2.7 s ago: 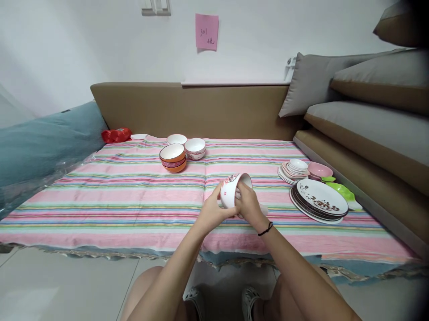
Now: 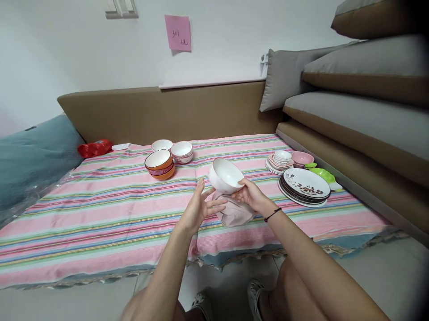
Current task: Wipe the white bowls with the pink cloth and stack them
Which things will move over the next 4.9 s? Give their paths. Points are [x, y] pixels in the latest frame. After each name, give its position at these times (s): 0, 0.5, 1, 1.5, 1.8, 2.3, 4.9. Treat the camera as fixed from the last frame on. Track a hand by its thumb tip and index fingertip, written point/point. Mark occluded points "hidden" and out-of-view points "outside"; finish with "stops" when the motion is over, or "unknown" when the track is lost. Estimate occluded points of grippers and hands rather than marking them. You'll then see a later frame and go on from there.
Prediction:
white floral bowl: [226, 176] [257, 173] [256, 170] [258, 165] [256, 167] [256, 163] [256, 162]
left hand: [205, 181]/[209, 179] [218, 192]/[215, 188] [218, 194]/[216, 190] [214, 198]/[209, 191] [215, 198]/[209, 191] [212, 199]/[206, 191] [258, 240]/[281, 234]
right hand: [237, 182]/[230, 187] [258, 178]/[257, 180] [258, 177]/[260, 175] [258, 171]/[258, 170] [259, 173]/[256, 173] [258, 170]/[257, 168] unknown

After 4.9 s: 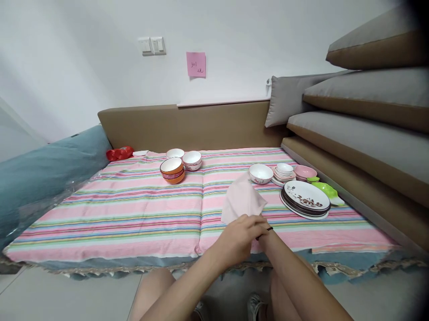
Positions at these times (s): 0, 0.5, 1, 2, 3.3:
pink cloth: hidden [265, 203] [252, 211] [248, 208] [248, 208]
white red-rimmed bowl: [192, 158] [192, 158] [192, 158] [192, 157] [202, 180]
left hand: [251, 238]/[272, 234] [239, 217]/[250, 208] [199, 188]/[202, 177] [195, 166]/[196, 162] [199, 195]/[201, 197]

